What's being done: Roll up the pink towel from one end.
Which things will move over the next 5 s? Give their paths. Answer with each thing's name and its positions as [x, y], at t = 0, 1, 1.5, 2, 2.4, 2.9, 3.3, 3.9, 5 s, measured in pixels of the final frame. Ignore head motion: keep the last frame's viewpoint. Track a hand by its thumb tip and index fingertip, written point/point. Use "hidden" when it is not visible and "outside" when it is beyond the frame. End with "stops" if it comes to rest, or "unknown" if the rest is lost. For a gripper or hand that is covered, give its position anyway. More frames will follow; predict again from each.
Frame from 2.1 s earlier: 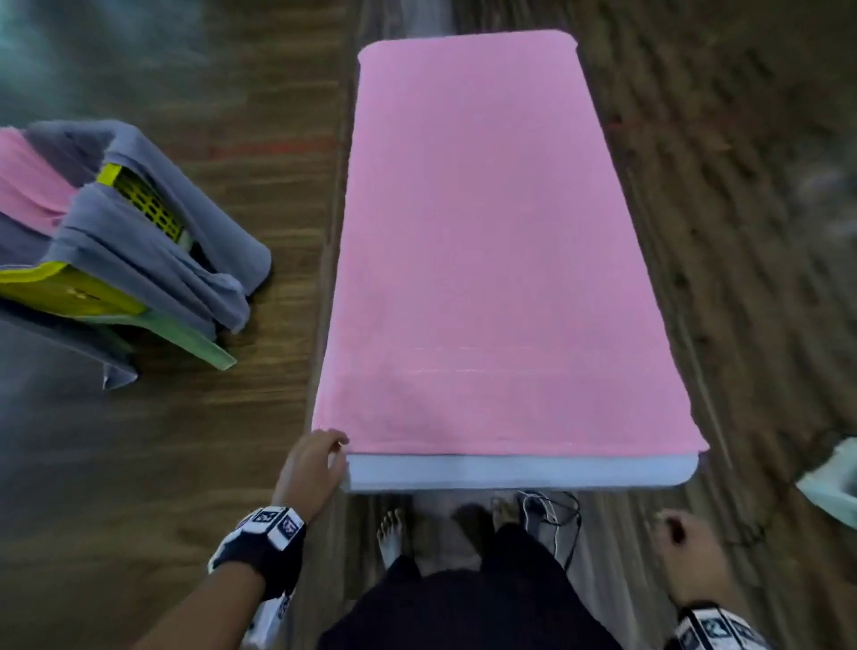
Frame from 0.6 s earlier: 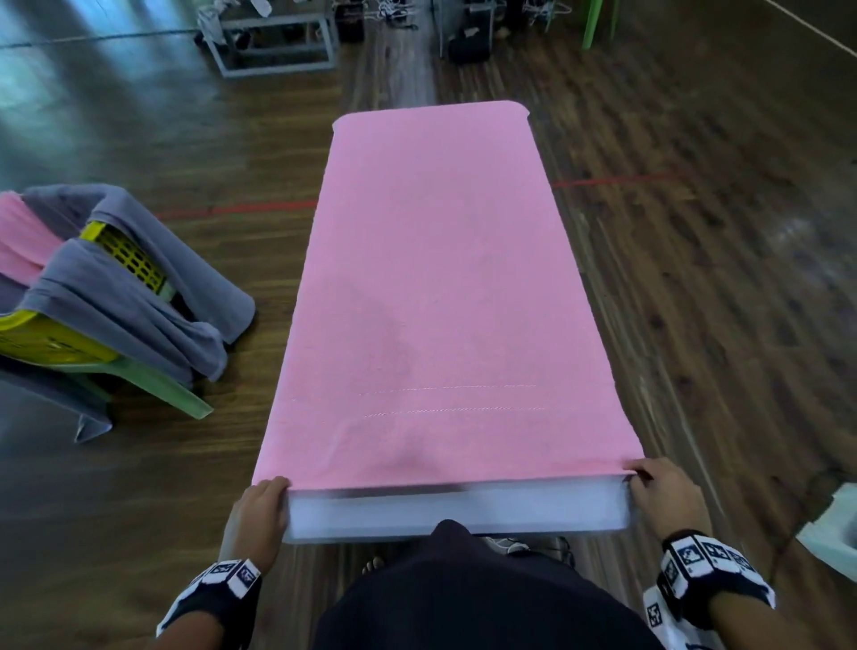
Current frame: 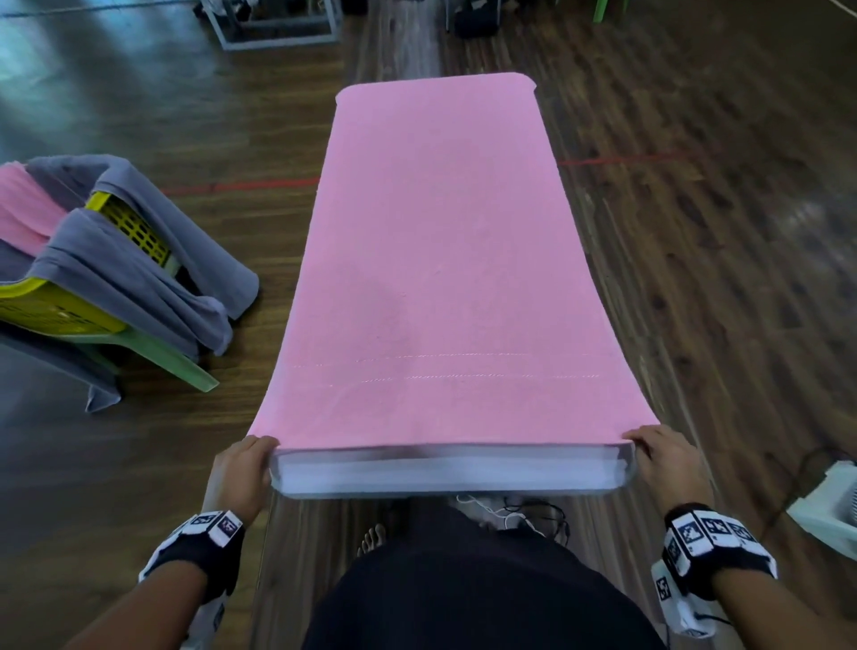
pink towel: [442, 255] [439, 267] [441, 268] [440, 268] [440, 267] [442, 267] [441, 262] [440, 253] [442, 231]
left hand: [271, 475]/[276, 458] [275, 467]/[277, 454] [284, 479]/[288, 467] [288, 464]/[291, 452] [292, 464]/[293, 462] [295, 478]/[302, 452] [293, 445]/[293, 434] [297, 431]/[297, 435] [303, 401]/[312, 392]
right hand: [642, 459]/[628, 443] [627, 463]/[622, 448] [624, 474]/[614, 457] [614, 468]/[609, 456] [615, 464]/[607, 452] [604, 466]/[595, 442] [602, 436]/[599, 419] [597, 428]/[592, 419] [590, 398]/[581, 378]

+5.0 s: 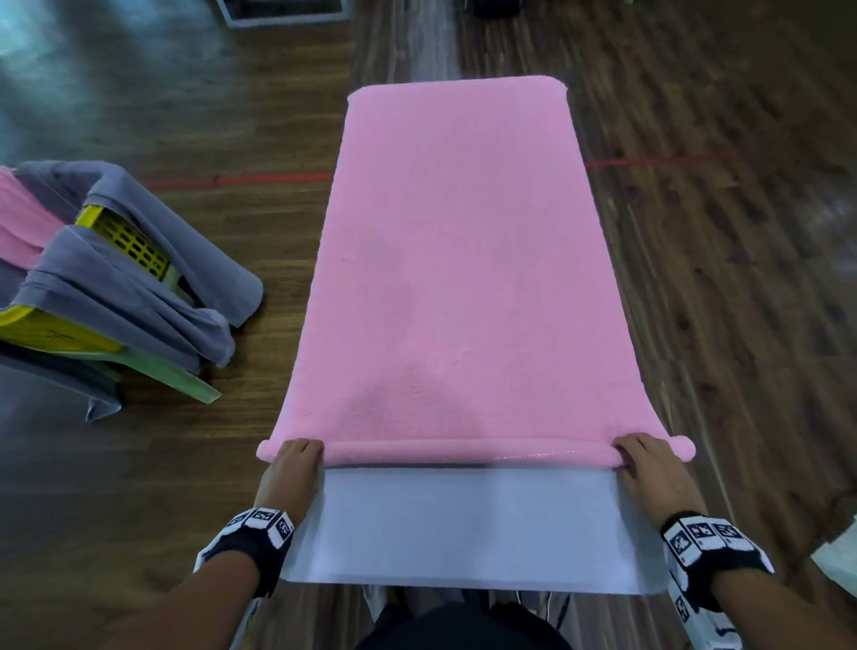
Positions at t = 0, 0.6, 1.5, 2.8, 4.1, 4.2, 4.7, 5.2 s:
pink towel: [466, 279] [468, 332] [469, 326] [466, 314] [466, 301] [467, 301] [465, 311] [466, 324]
left hand: [308, 471]/[318, 460] [299, 562]/[298, 557] [303, 549]/[307, 517] [312, 495]/[314, 472] [314, 468]/[320, 449] [321, 477]/[325, 447] [319, 500]/[326, 467] [313, 500]/[318, 484]
right hand: [627, 477]/[617, 453] [638, 555]/[632, 544] [625, 538]/[625, 504] [610, 492]/[602, 471] [599, 443]/[592, 421] [587, 462]/[590, 430] [587, 491]/[582, 445] [591, 480]/[588, 453]

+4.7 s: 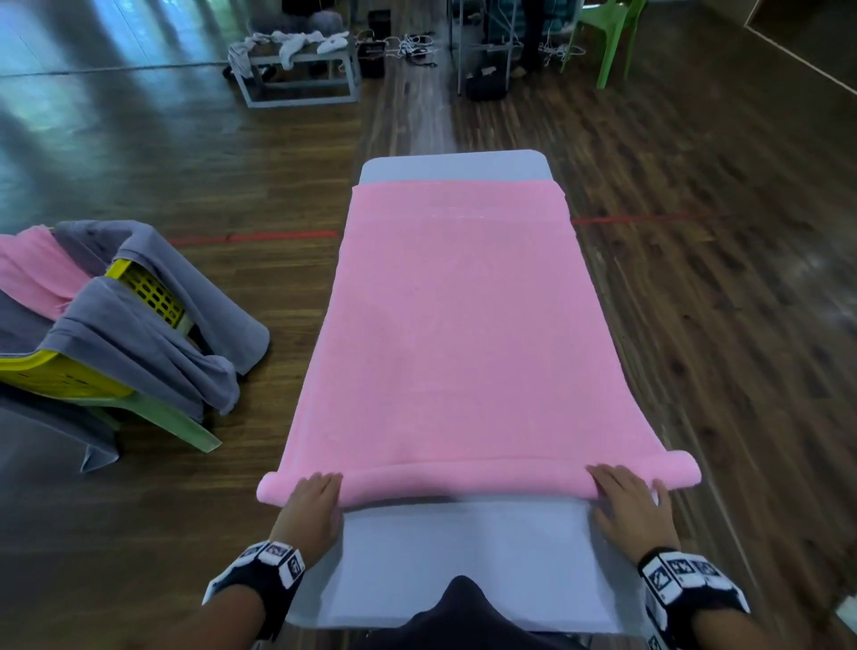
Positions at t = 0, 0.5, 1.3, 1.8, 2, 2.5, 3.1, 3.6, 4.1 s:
pink towel: [469, 351] [470, 363] [470, 363] [469, 375] [469, 366] [469, 365] [472, 385] [475, 392] [476, 395]
left hand: [329, 539]/[336, 505] [324, 538]/[329, 522] [322, 538]/[324, 502] [326, 552]/[333, 513] [330, 489]/[323, 460] [339, 480]/[336, 477] [327, 535]/[331, 512] [318, 538]/[330, 500] [343, 480]/[345, 455]
right hand: [594, 526]/[586, 479] [596, 515]/[592, 488] [587, 508]/[585, 475] [591, 504]/[587, 477] [589, 453]/[582, 429] [576, 463]/[579, 431] [588, 524]/[579, 482] [592, 490]/[583, 460] [586, 483]/[581, 451]

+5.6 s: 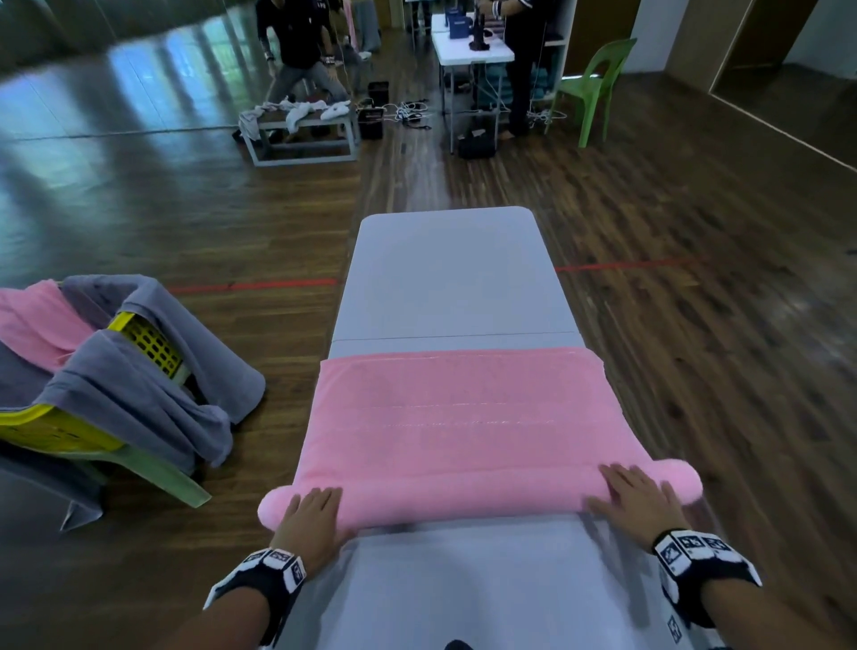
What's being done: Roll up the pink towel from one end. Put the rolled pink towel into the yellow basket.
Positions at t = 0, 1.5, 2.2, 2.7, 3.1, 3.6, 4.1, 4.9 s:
pink towel: [474, 449] [477, 506] [478, 494] [477, 519] [472, 527] [301, 526] hidden hidden
left hand: [341, 555]/[328, 520] [342, 538]/[343, 514] [344, 513]/[337, 473] [463, 536]/[440, 545] [493, 620]/[491, 627] outside unknown
right hand: [593, 497]/[601, 464] [601, 526]/[586, 489] [597, 511]/[602, 463] [494, 530]/[517, 524] [437, 563]/[481, 467] [277, 545]/[301, 474] unknown

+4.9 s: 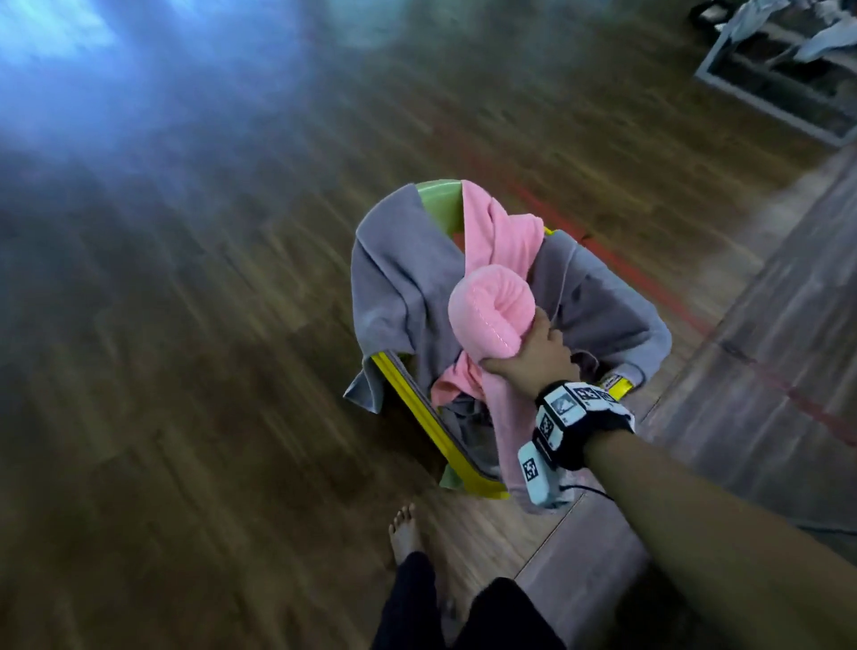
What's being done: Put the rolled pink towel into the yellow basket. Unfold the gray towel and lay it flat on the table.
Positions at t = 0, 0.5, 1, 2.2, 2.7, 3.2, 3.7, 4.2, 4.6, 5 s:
gray towel: [479, 436] [479, 436] [479, 436] [533, 441] [571, 480] [772, 431] outside outside outside outside

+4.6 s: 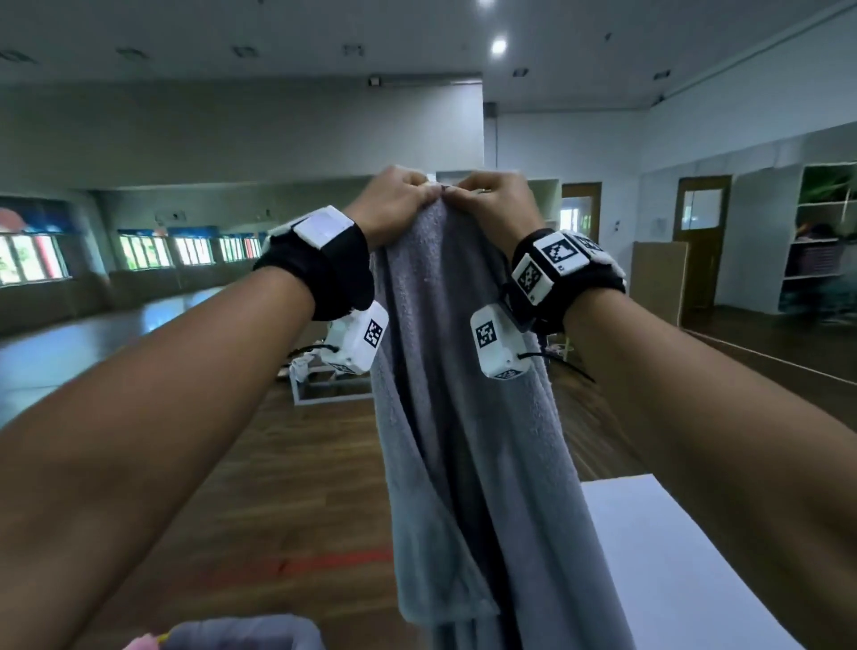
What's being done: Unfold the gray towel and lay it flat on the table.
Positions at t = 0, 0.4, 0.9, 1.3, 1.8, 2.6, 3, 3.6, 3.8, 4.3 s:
gray towel: [475, 442] [466, 611] outside outside outside outside outside outside outside outside
left hand: [438, 191]/[427, 211] [402, 368]/[400, 390] [436, 512]/[448, 521] [434, 534]/[441, 547] [381, 493]/[384, 515] [370, 501]/[378, 527] [400, 548]/[415, 568] [371, 515]/[391, 529] [393, 525]/[410, 545] [368, 489]/[379, 501]
right hand: [440, 191]/[443, 199] [470, 415]/[471, 435] [430, 493]/[430, 508] [419, 499]/[422, 524] [415, 541]/[440, 581] [407, 555]/[443, 598] [407, 538]/[444, 583] [396, 545]/[443, 588] [398, 509]/[432, 555] [410, 518]/[442, 559]

